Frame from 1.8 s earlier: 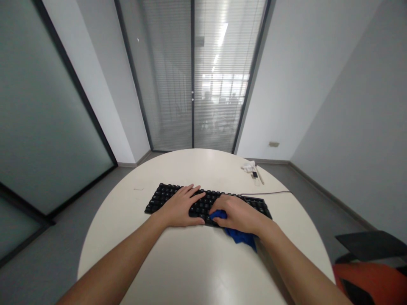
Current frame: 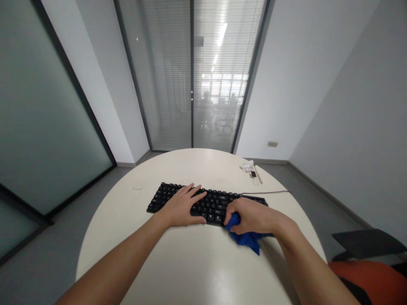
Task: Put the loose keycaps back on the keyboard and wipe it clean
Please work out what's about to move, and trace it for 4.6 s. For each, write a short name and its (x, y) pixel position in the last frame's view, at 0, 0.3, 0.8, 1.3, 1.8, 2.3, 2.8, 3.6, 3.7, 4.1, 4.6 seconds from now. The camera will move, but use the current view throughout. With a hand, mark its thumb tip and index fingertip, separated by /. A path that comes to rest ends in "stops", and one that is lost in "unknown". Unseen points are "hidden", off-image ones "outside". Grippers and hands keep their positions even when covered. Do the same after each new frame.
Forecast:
blue cleaning cloth: (242, 232) (237, 220) (235, 215) (231, 211) (233, 213) (235, 213) (238, 214) (236, 213) (235, 213) (229, 213) (232, 215)
right hand: (235, 230)/(225, 227) (221, 205)/(216, 199) (226, 196)/(220, 186) (222, 195)/(215, 187) (225, 199)/(218, 193) (227, 197)/(220, 190) (230, 196)/(226, 191) (227, 196)/(221, 189) (226, 196)/(220, 189) (219, 198)/(211, 192) (222, 201)/(214, 194)

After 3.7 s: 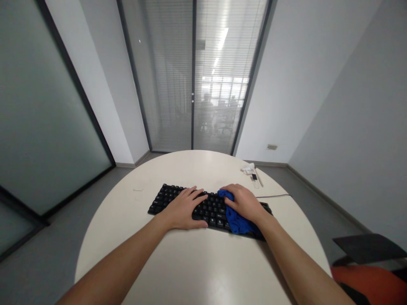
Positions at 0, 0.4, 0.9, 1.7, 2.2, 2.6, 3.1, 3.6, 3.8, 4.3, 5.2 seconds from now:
blue cleaning cloth: (235, 216) (230, 215) (233, 218) (231, 221) (233, 221) (232, 220) (233, 227) (233, 230) (230, 229) (227, 229) (233, 224)
right hand: (227, 198)/(220, 191) (220, 200)/(212, 194) (222, 203)/(214, 196) (217, 206)/(207, 199) (221, 205)/(212, 196) (227, 213)/(211, 198) (227, 217)/(207, 206) (228, 220)/(210, 213) (225, 218)/(206, 209) (222, 218)/(205, 211) (227, 211)/(212, 205)

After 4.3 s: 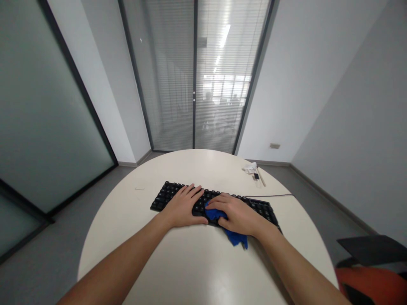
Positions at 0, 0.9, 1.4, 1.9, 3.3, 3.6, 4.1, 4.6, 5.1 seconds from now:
blue cleaning cloth: (229, 228) (235, 223) (239, 224) (236, 231) (237, 229) (239, 234) (241, 229) (242, 232) (235, 221)
right hand: (224, 217)/(207, 210) (229, 210)/(214, 204) (237, 212)/(222, 206) (233, 220)/(215, 218) (238, 221)/(219, 218) (239, 225)/(220, 224) (237, 223)/(223, 211) (237, 225)/(224, 221) (222, 204)/(214, 196)

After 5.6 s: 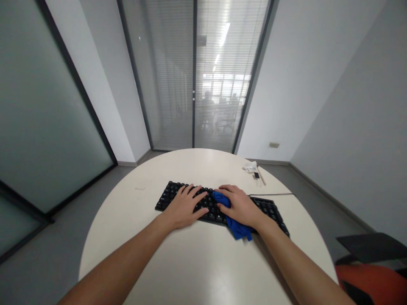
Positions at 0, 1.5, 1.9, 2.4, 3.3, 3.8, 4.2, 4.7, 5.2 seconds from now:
blue cleaning cloth: (232, 218) (209, 198) (206, 200) (193, 198) (192, 197) (190, 199) (189, 198) (185, 198) (184, 198)
left hand: (208, 211)/(208, 194) (219, 198)/(224, 188) (221, 195)/(222, 194) (208, 187)/(212, 189) (208, 188)/(213, 190) (203, 188)/(208, 192) (202, 189)/(206, 192) (197, 187)/(202, 190) (197, 186)/(202, 190)
right hand: (220, 205)/(214, 191) (231, 194)/(224, 190) (230, 194)/(225, 193) stops

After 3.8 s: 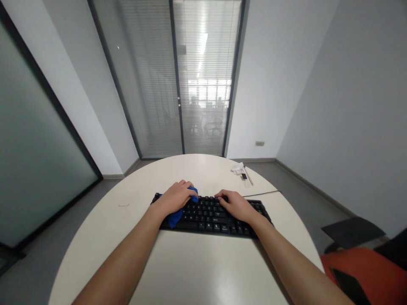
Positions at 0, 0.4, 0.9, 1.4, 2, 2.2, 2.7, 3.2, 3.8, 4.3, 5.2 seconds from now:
blue cleaning cloth: (179, 208) (178, 207) (173, 208) (173, 208) (169, 210) (168, 208) (176, 206) (194, 204) (193, 203) (191, 205) (175, 220)
left hand: (192, 195)/(197, 199) (190, 196)/(195, 199) (185, 195)/(191, 198) (185, 194)/(191, 197) (178, 195)/(185, 198) (179, 193)/(185, 196) (190, 195)/(196, 198) (207, 204)/(214, 205) (202, 201)/(208, 205) (199, 201)/(206, 204) (188, 201)/(197, 204)

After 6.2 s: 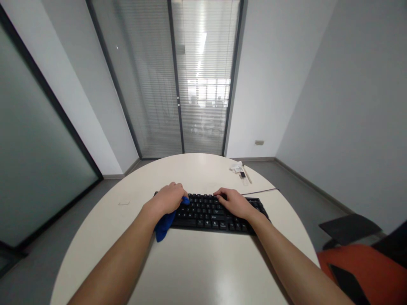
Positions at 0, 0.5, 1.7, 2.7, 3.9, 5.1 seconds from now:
blue cleaning cloth: (169, 217) (199, 204) (181, 216) (169, 217) (178, 220) (170, 223)
left hand: (185, 197)/(192, 201) (207, 205)/(214, 207) (195, 205)/(203, 206) (185, 202)/(192, 205) (194, 209)/(202, 212) (183, 212)/(191, 213)

